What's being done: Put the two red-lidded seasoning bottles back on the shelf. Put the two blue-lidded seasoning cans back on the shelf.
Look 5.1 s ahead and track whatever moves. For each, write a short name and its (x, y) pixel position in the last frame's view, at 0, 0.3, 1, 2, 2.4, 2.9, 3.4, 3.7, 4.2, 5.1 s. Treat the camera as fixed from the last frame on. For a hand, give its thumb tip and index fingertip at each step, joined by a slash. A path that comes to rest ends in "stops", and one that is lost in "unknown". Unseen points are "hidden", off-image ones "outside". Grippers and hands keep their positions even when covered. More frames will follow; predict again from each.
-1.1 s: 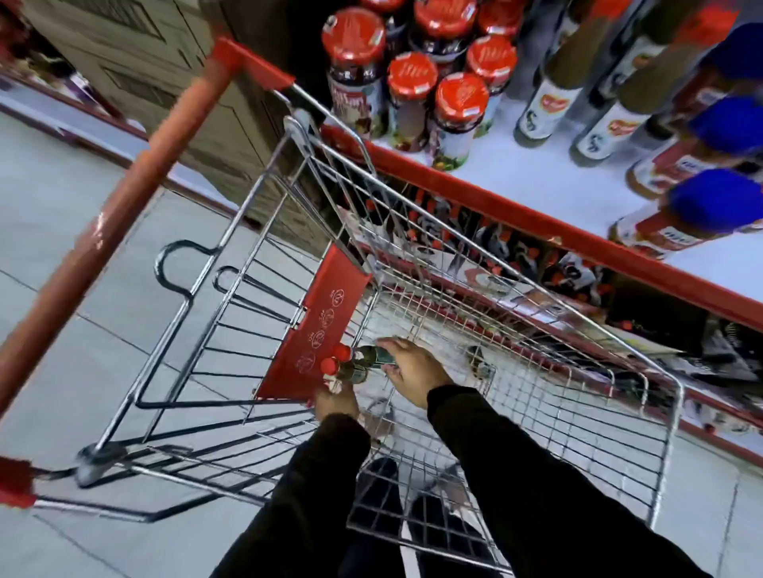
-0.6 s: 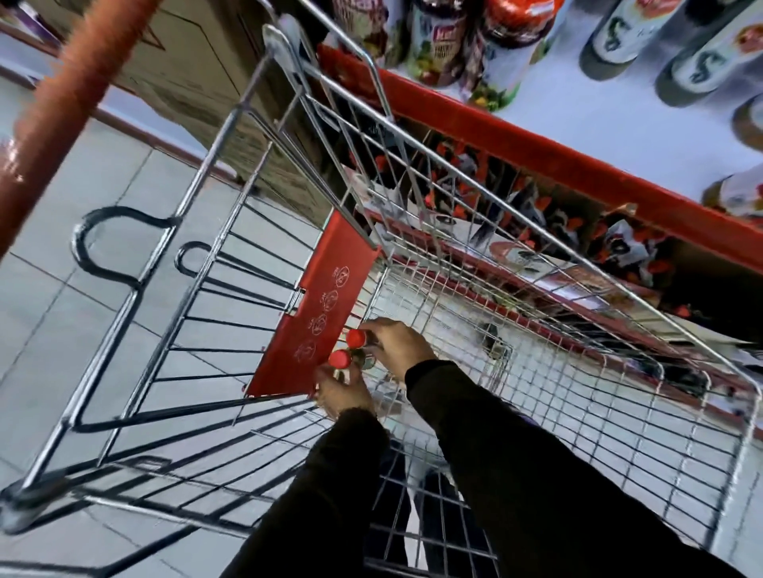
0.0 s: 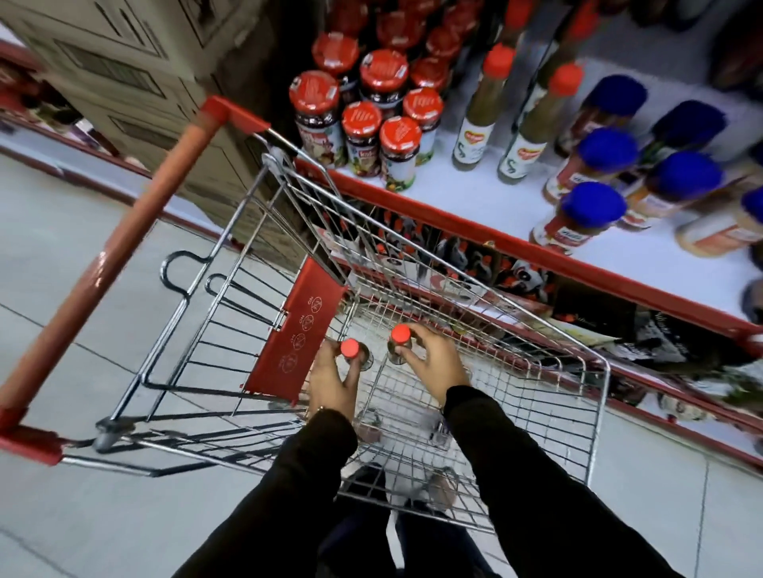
red-capped green sauce bottle: (356, 354) (385, 320) (467, 160) (454, 168) stops
red-capped green sauce bottle: (399, 343) (449, 312) (526, 176) (514, 184) stops
blue-lidded jar with dark label: hidden (458, 425) (458, 425) (458, 425) (458, 425) (462, 420) (481, 403) (526, 380) (680, 275) (674, 245)
blue-lidded jar with orange contents: hidden (501, 456) (501, 456) (501, 456) (501, 456) (497, 442) (546, 437) (613, 418) outside (744, 273)
left hand: (355, 359)/(347, 350) (397, 317)/(385, 310) (493, 132)/(474, 123) (479, 310)/(469, 270) (457, 429)/(461, 380) (454, 433)/(458, 404) (483, 426)/(475, 386) (536, 404)/(513, 356) (687, 299)/(669, 244) (668, 281)/(653, 236)
right hand: (396, 350)/(402, 325) (447, 321)/(458, 294) (535, 165)/(553, 146) (503, 335)/(520, 295) (519, 452)/(512, 416) (504, 463)/(502, 433) (522, 453)/(542, 428) (582, 434)/(611, 400) (755, 331)/outside (754, 291)/outside

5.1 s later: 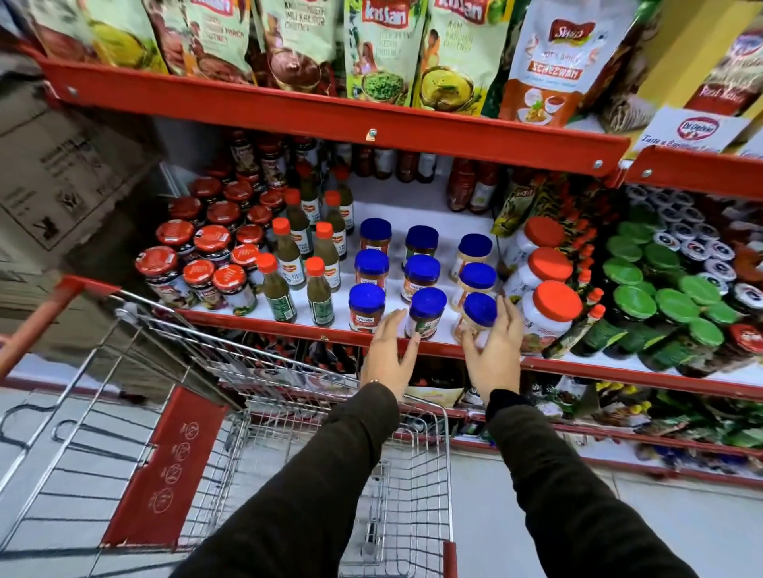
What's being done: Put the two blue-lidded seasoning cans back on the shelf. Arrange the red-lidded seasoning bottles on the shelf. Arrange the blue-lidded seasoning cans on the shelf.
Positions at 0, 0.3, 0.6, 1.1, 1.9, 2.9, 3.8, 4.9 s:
left hand: (415, 336)/(402, 309) (342, 328)/(322, 294) (282, 289)/(254, 258) (282, 283)/(266, 277) (275, 287)/(269, 268) (287, 305)/(273, 285) (410, 295)/(416, 305) (460, 302)/(477, 301)
right hand: (467, 329)/(498, 301) (376, 326)/(396, 289) (314, 289)/(339, 265) (313, 286)/(319, 274) (310, 289)/(315, 260) (360, 294)/(368, 277) (454, 298)/(430, 295) (519, 308)/(488, 305)

